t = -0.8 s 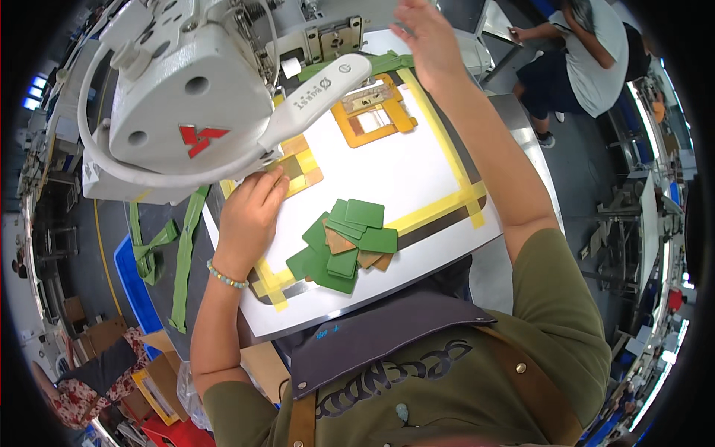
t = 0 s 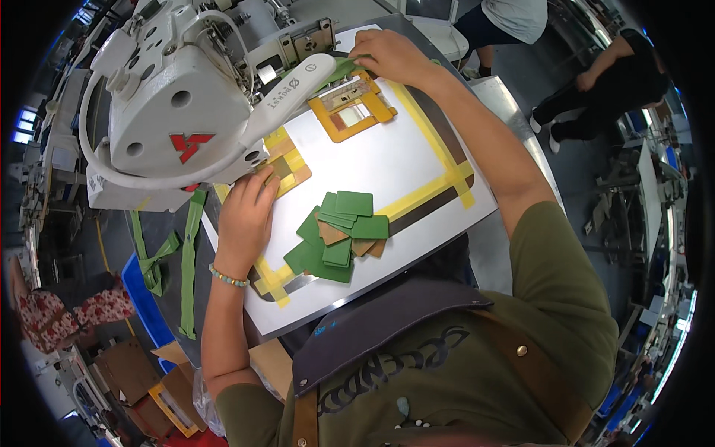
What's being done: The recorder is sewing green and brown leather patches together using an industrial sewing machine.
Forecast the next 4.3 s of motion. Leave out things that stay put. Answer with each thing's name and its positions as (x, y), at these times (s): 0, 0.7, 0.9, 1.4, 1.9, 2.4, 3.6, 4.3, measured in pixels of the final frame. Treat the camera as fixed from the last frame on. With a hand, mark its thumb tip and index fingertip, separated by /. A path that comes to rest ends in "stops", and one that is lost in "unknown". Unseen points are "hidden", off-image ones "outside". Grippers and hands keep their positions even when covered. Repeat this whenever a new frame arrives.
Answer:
green zipper strip: (344, 69) (352, 64) (340, 54) (340, 59) (341, 65) (342, 71) (339, 68) (296, 96)
green leather patch with brown back: (354, 203) (354, 203) (354, 203) (354, 203) (351, 198) (338, 172) (329, 177) (329, 177)
left hand: (269, 199)/(274, 180) (266, 200)/(275, 178) (277, 195)/(281, 182) (282, 192)/(290, 175) (264, 193)/(274, 171) (253, 198)/(260, 180) (260, 201)/(269, 184) (227, 200)/(236, 184)
right hand: (358, 61)/(351, 56) (355, 70)/(348, 56) (364, 57)/(364, 51) (354, 69)/(345, 58) (370, 210)/(362, 193) (346, 157)/(344, 157) (343, 58)/(345, 52) (307, 91)/(297, 87)

